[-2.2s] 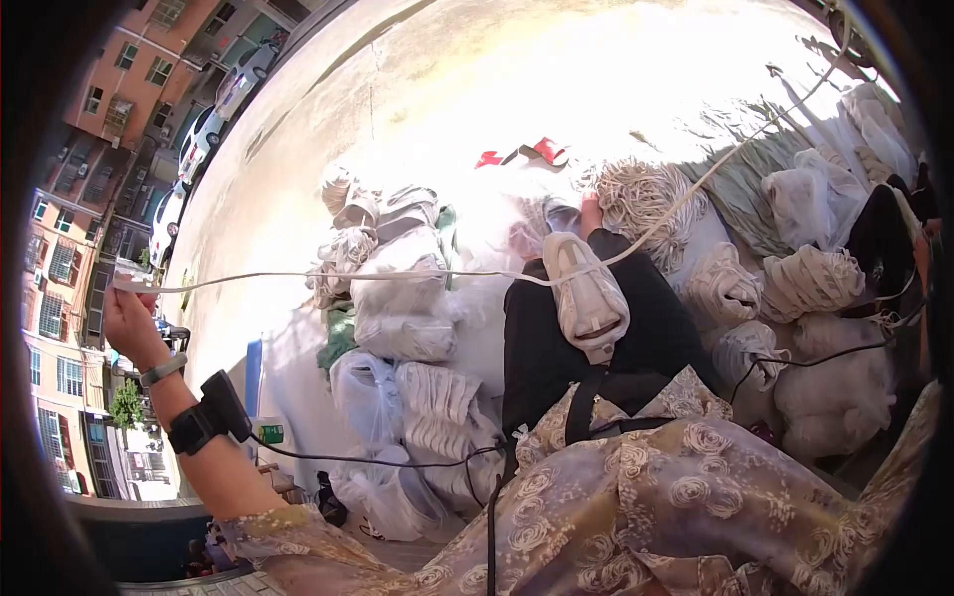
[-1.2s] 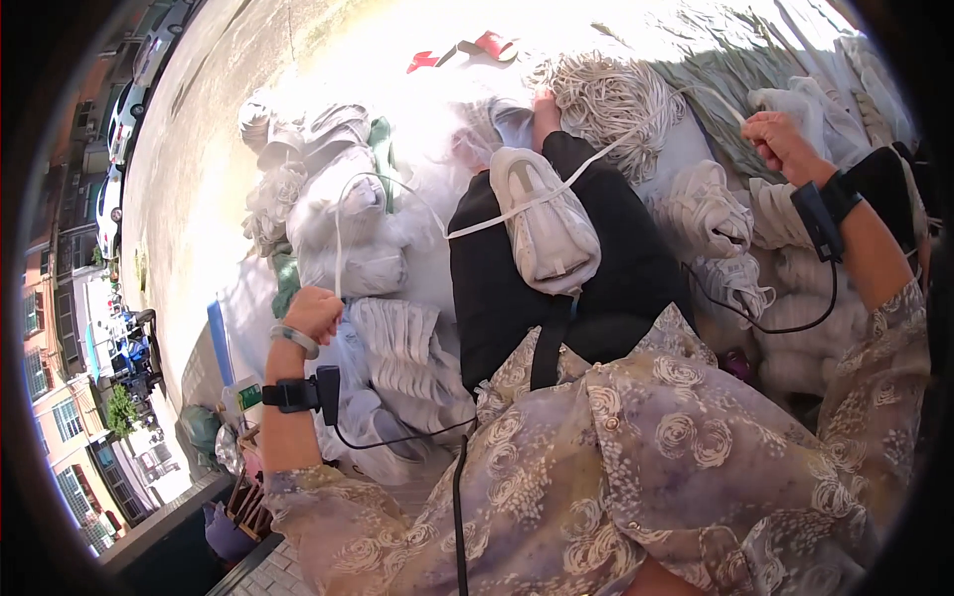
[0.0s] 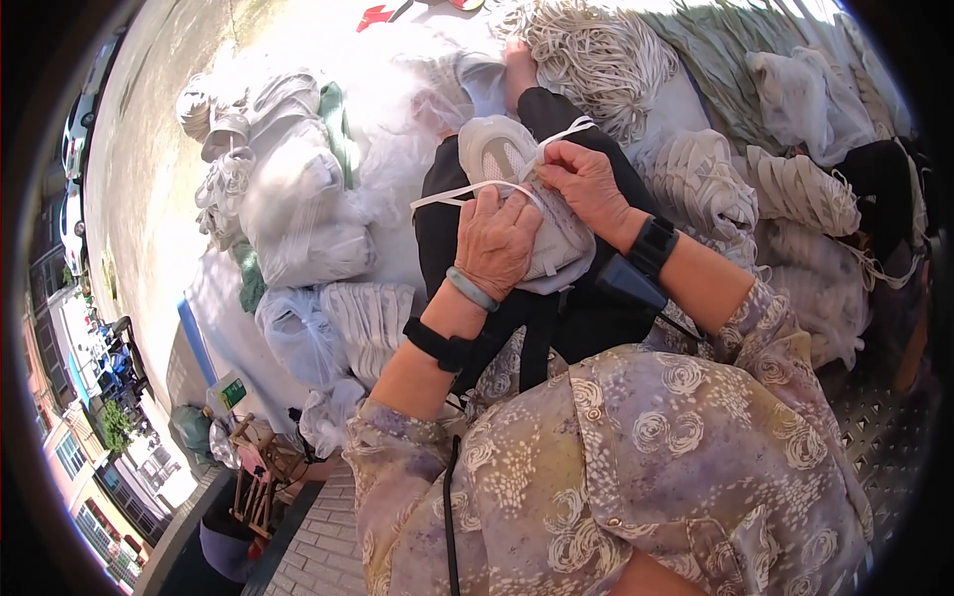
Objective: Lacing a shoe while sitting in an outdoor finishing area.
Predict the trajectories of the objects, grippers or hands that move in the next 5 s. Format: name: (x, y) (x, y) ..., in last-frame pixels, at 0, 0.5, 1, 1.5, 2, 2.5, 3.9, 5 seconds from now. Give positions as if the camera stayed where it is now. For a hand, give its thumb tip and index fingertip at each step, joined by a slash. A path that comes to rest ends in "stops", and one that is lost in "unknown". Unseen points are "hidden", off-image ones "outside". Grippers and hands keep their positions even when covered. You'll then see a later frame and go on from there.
flat white shoelace: (514, 182) (503, 191) (496, 192) (494, 194) (489, 179) (489, 178) (491, 183) (498, 181)
left hand: (533, 223)/(533, 212) (476, 209)/(476, 204) (472, 214)/(479, 215) (480, 205)/(488, 220) (478, 196)/(484, 210) (477, 189)/(482, 206) (503, 227)/(488, 213) (496, 225)/(496, 194)
right hand: (540, 170)/(540, 170) (539, 171)/(541, 166) (532, 177)/(534, 171) (531, 205)/(530, 202) (522, 218)/(514, 198) (522, 218)/(514, 196) (527, 214)/(516, 195) (518, 206)/(516, 182)

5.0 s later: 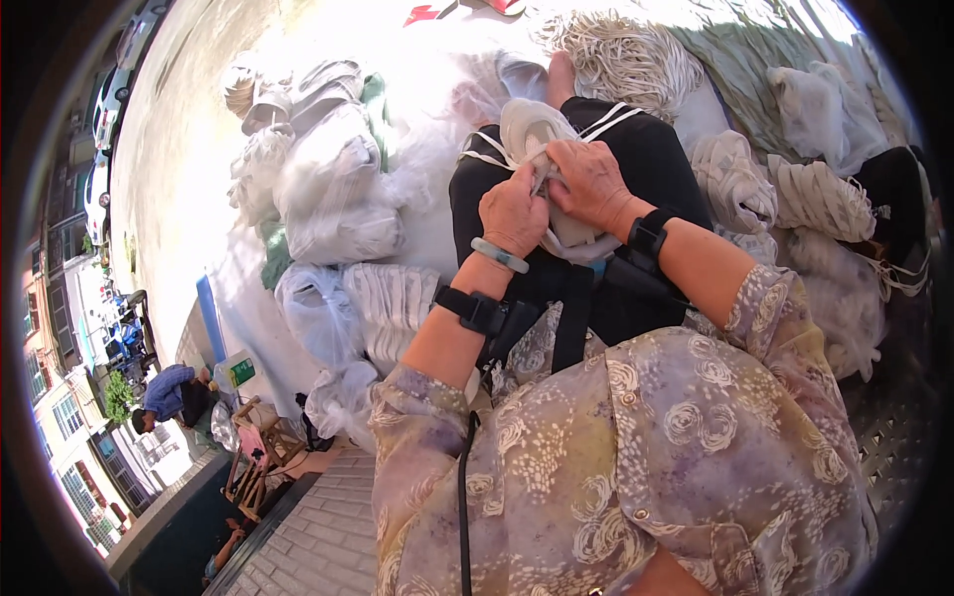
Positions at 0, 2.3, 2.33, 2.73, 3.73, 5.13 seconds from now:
flat white shoelace: (537, 156) (554, 171) (558, 174) (588, 169) (555, 161) (535, 158)
left hand: (532, 198)/(534, 170) (532, 179)/(529, 167) (532, 180)/(529, 167) (536, 185)/(533, 166) (520, 162)/(515, 168) (531, 165)/(524, 165)
right hand: (555, 181)/(554, 157) (613, 210)/(622, 242) (642, 225)/(652, 257) (806, 347)/(806, 363) (597, 202)/(609, 194) (531, 153)/(533, 162)

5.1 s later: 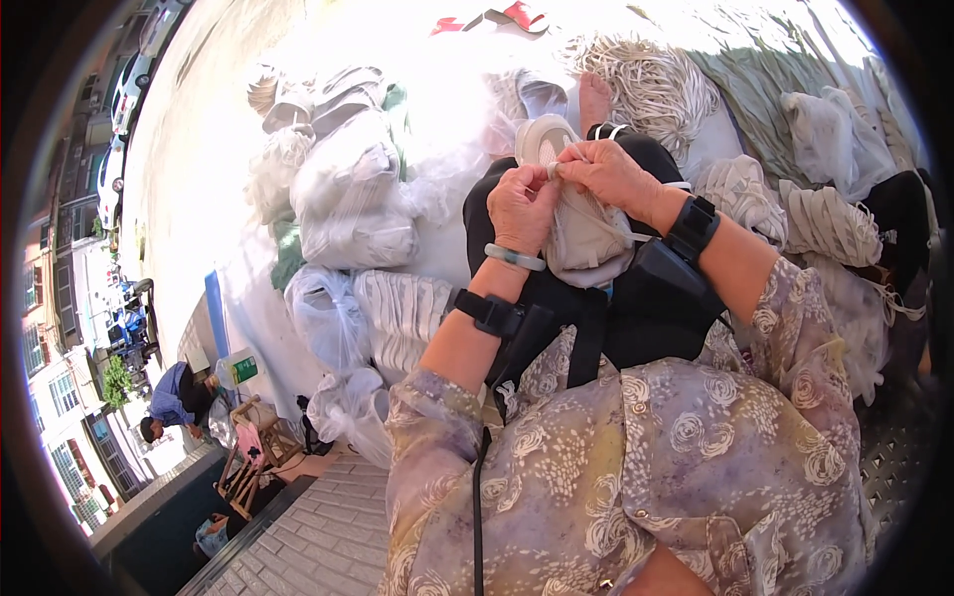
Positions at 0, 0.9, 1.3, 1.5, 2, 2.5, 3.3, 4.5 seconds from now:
left hand: (556, 180)/(549, 179) (552, 177)/(541, 169) (550, 185)/(542, 186) (545, 177)/(540, 176) (541, 167)/(534, 176) (537, 189)/(534, 186) (533, 183)/(530, 182) (507, 175)/(520, 177)
right hand: (557, 167)/(559, 177) (561, 166)/(568, 181) (562, 164)/(570, 179) (561, 165)/(569, 180) (560, 171)/(568, 183) (560, 170)/(570, 182) (563, 170)/(572, 182) (604, 203)/(609, 202)

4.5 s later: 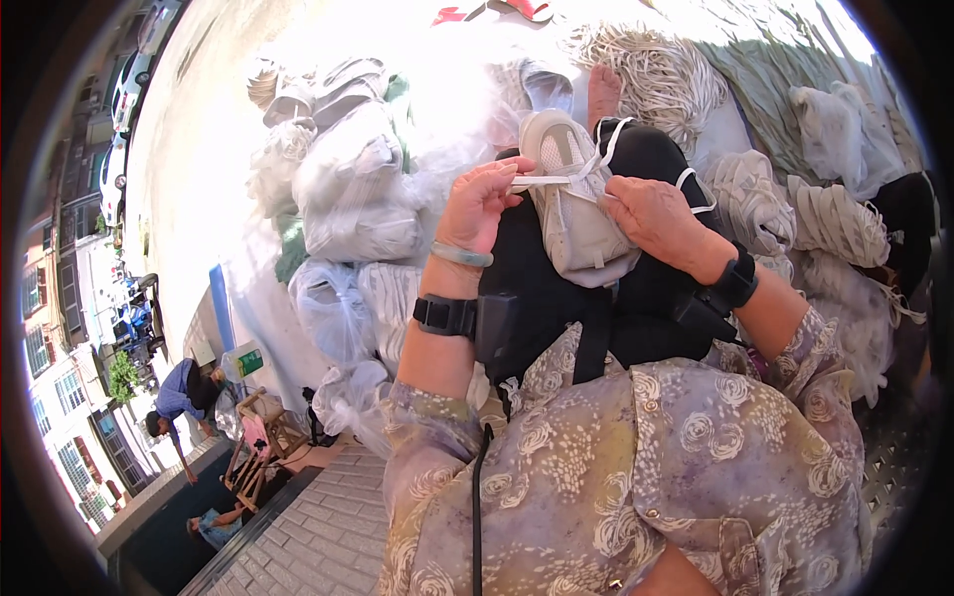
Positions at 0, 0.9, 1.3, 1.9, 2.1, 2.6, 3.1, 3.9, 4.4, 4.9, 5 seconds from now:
flat white shoelace: (563, 176) (606, 217) (605, 210) (595, 195) (592, 185) (588, 185) (590, 183) (599, 195) (569, 181) (548, 175) (553, 175)
left hand: (508, 171)/(521, 172) (557, 195)/(552, 171) (547, 195)/(541, 170) (583, 184)/(519, 131) (588, 190)/(522, 130) (583, 184)/(519, 124) (576, 184)/(523, 125) (585, 175)/(584, 171) (538, 224)/(525, 227) (327, 429)/(333, 428) (300, 421)/(307, 415)
right hand: (608, 199)/(613, 197) (751, 339)/(739, 323) (674, 226)/(665, 217) (596, 214)/(590, 154) (605, 205)/(602, 164) (602, 187)/(604, 178) (603, 177)/(596, 174) (605, 177)/(599, 177) (596, 184)/(591, 168) (602, 184)/(597, 165) (608, 185)/(605, 167)

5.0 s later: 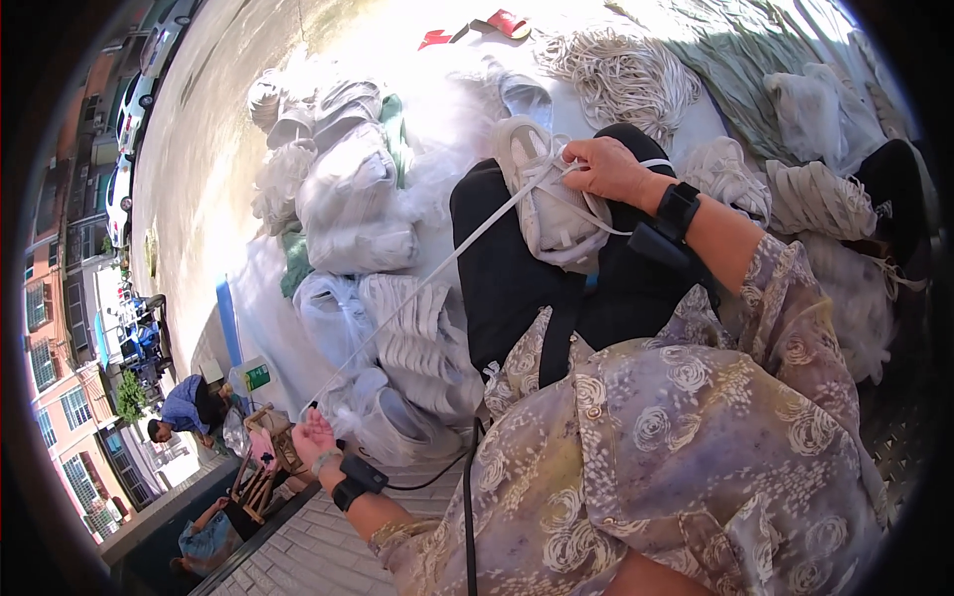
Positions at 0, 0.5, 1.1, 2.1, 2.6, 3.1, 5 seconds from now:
flat white shoelace: (534, 182) (525, 189) (520, 185) (521, 184) (621, 226) (644, 245) (584, 221)
left hand: (300, 423)/(306, 418) (221, 332)/(236, 324) (514, 184)/(497, 157) (530, 182)/(491, 128) (633, 255)/(641, 239) (635, 256)/(623, 264) (627, 268)/(613, 277)
right hand: (573, 178)/(571, 164) (582, 176)/(574, 182) (529, 169)/(526, 179) (536, 145)/(524, 149) unknown

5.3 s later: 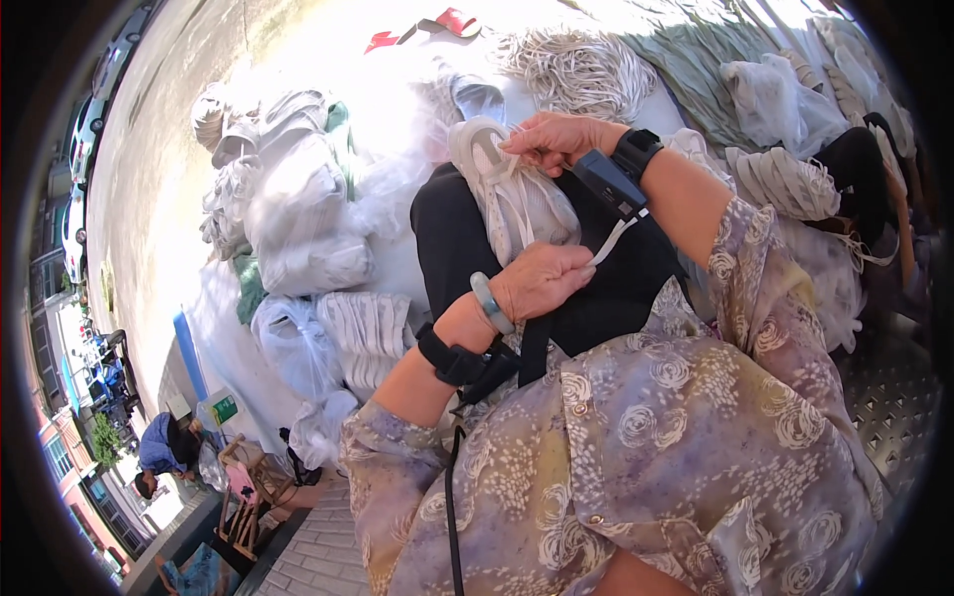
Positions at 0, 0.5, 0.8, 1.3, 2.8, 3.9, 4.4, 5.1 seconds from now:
white shoe upper: (514, 191) (503, 192) (496, 196) stops
flat white shoelace: (544, 228) (533, 219) (526, 219) (531, 218) (530, 223) (524, 235) stops
left hand: (589, 275)/(577, 280) (595, 270)/(586, 274) (601, 277)/(594, 274) (604, 284)/(601, 281) (606, 281)/(601, 278) (614, 313)/(598, 322) (609, 308)/(588, 313) (600, 295)/(587, 302)
right hand: (500, 146)/(520, 155) (489, 120)/(510, 130) (501, 167)/(494, 165) (499, 170)/(498, 166) (481, 160)/(488, 155) (495, 164)/(495, 154) (507, 167)/(503, 166) (500, 170)/(498, 170)

